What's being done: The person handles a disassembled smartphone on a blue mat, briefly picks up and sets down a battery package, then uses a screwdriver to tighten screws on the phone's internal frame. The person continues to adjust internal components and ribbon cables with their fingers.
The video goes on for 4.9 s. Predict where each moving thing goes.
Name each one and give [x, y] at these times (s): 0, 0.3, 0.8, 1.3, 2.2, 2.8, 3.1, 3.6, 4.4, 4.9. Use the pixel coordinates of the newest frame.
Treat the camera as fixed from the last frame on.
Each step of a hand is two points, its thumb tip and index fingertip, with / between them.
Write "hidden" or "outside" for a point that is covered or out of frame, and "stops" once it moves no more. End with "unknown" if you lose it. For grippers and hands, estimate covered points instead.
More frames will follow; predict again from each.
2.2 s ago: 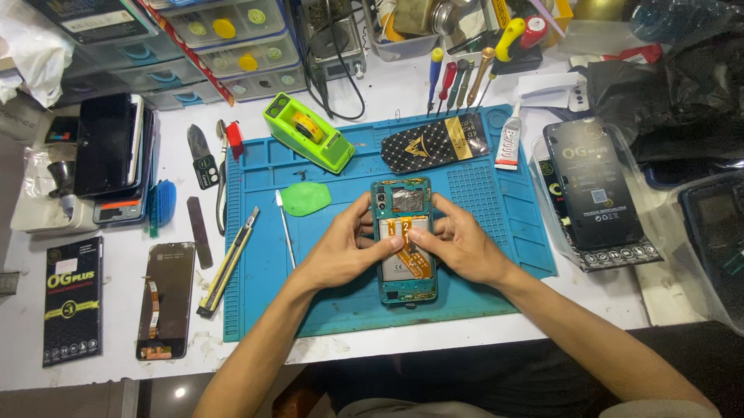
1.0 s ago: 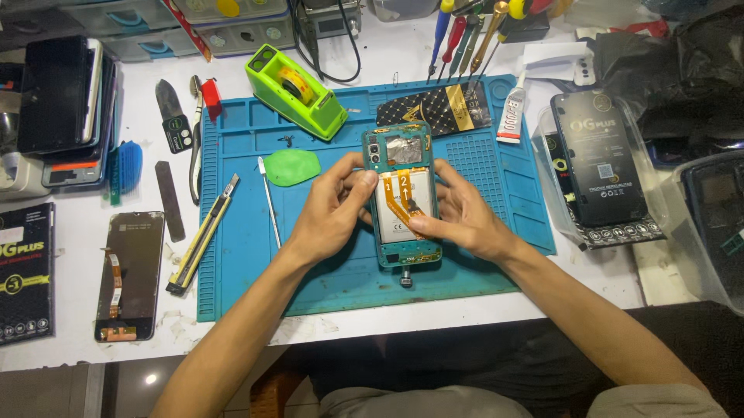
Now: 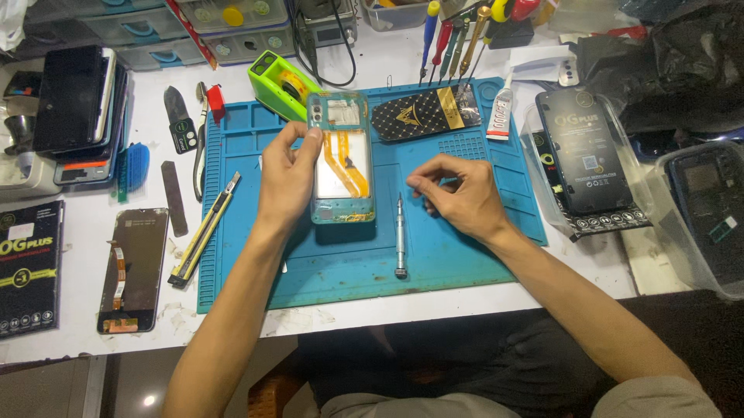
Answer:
opened teal smartphone: [341, 159] [362, 192] [369, 218] [375, 210] stops
silver precision screwdriver: [400, 237] [400, 237] [432, 229] [437, 217] [483, 210] stops
black OG Plus cardboard package: [607, 221] [607, 221] [607, 221] [607, 221] [607, 221] [618, 223] [624, 221] [622, 227] [630, 217] [616, 215]
left hand: [318, 130]/[329, 142] [348, 160]/[347, 175] [354, 191]/[349, 222] [358, 197]/[350, 228] [361, 189]/[340, 224] [360, 191]/[342, 226] [361, 192]/[340, 227] [362, 192]/[339, 229] [369, 186]/[346, 217] [541, 160]/[525, 163]
right hand: [408, 181]/[409, 180] [398, 218]/[430, 219] [411, 211]/[436, 220] [424, 195]/[444, 205] [602, 241]/[602, 254] [605, 225]/[591, 252] [620, 228]/[610, 260] [626, 236]/[615, 263] [607, 217]/[590, 241] [585, 186]/[638, 138]

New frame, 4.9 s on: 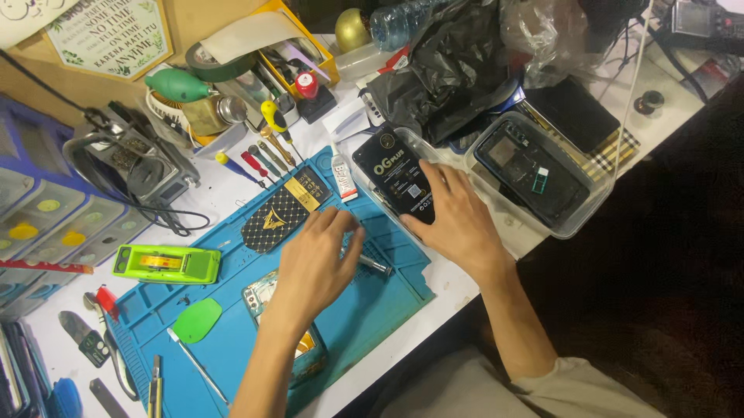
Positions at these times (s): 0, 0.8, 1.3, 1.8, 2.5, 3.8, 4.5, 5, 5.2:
black OG Plus cardboard package: [444, 226] [425, 235] [400, 192] [400, 190] [456, 186] [419, 223] [414, 191] [377, 216] [342, 242]
black OG Plus replacement screen: [399, 176] [390, 154] [335, 188] [341, 213] [402, 185] [394, 180] stops
left hand: [359, 229]/[355, 232] [391, 173]/[384, 171] [334, 188]/[341, 193] [337, 202]/[334, 191] [390, 168]/[375, 159] [370, 188]/[352, 169] [370, 174]/[380, 166] [348, 208]/[365, 225] [316, 233]/[326, 260]
right hand: [412, 217]/[425, 164] [392, 206]/[409, 135] [385, 206]/[408, 165] [398, 189]/[415, 144] [445, 204]/[442, 137] [409, 257]/[395, 185] [399, 186]/[422, 136] [376, 194]/[368, 173] [340, 221]/[326, 216]

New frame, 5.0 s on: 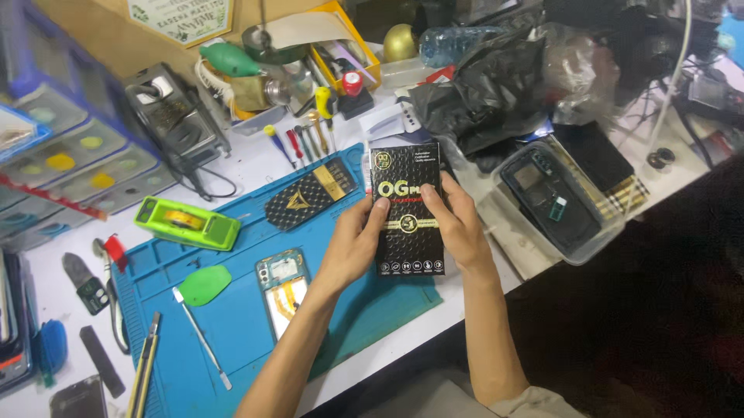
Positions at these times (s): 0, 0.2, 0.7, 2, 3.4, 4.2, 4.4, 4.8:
opened teal smartphone: [286, 298] [286, 298] hidden [288, 294] [288, 320] [291, 322] [299, 310] [302, 306]
black OG Plus cardboard package: [408, 210] [372, 228] [284, 291] [347, 287] [249, 288] [260, 275] [273, 259] [277, 255]
left hand: [385, 197]/[395, 217] [349, 216]/[352, 243] [250, 265]/[256, 266] [309, 289]/[255, 284] [254, 309]/[255, 330] [254, 325]/[250, 323] [262, 310]/[261, 305] [263, 301]/[264, 302]
right hand: [417, 187]/[409, 168] [378, 207]/[363, 201] [284, 278]/[290, 281] [350, 265]/[365, 271] [315, 311]/[317, 314] [308, 317]/[308, 295] [314, 313]/[318, 291] [318, 301]/[318, 276]

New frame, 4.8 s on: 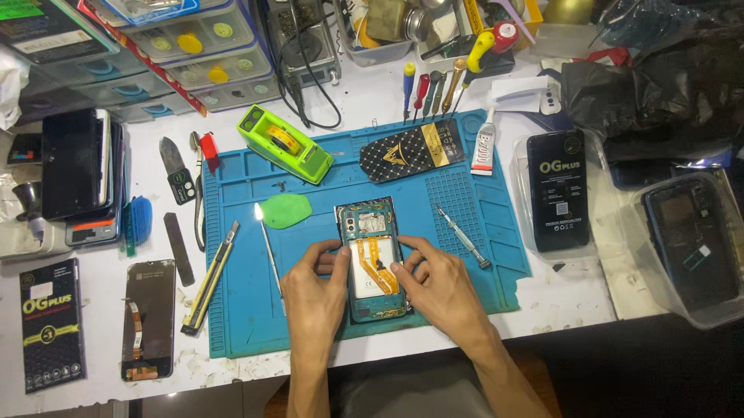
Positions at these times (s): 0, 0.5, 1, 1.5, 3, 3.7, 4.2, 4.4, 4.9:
silver precision screwdriver: [463, 236] [463, 236] [463, 236] [426, 256] [308, 217] [313, 192] [306, 190] [312, 202] [328, 222]
left hand: [345, 248]/[342, 248] [344, 247]/[339, 238] [342, 247]/[334, 232] [368, 251]/[368, 234] [314, 222]/[317, 212] [306, 202]/[302, 200] [298, 197]/[295, 195] [308, 200]/[308, 195] [324, 216]/[329, 212]
right hand: [396, 266]/[399, 239] [390, 262]/[392, 231] [416, 258]/[423, 225] [426, 256]/[424, 248] [378, 241]/[382, 221] [394, 236]/[393, 223] [394, 235]/[392, 222] [392, 228]/[394, 208] [387, 217]/[383, 210]

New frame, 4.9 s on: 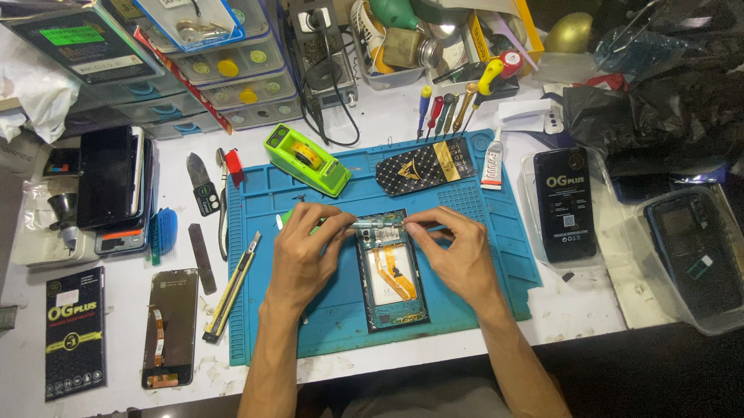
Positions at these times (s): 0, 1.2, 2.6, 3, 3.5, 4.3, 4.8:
silver precision screwdriver: [369, 224] [360, 225] [367, 231] [361, 231] [331, 227] [338, 228] [349, 233]
left hand: [350, 225]/[355, 221] [344, 226]/[348, 221] [348, 230]/[355, 228] [342, 229]/[350, 229] [321, 228]/[323, 227] [329, 227]/[335, 230] [336, 226]/[342, 229]
right hand: [408, 226]/[404, 221] [403, 229]/[396, 220] [402, 232]/[401, 231] [399, 234]/[397, 232] [374, 188]/[369, 186] [387, 249]/[390, 211] [385, 245]/[382, 239]

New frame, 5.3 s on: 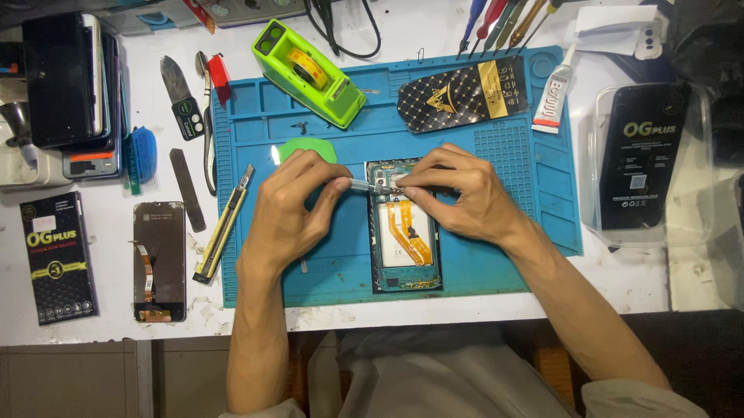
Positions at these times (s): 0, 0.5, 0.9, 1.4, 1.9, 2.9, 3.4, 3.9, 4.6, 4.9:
right hand: [404, 187]/[399, 186] [406, 190]/[403, 182] [407, 191]/[401, 187] [411, 191]/[404, 187] [412, 187]/[408, 185] [415, 184]/[408, 180] [416, 180]/[412, 178] stops

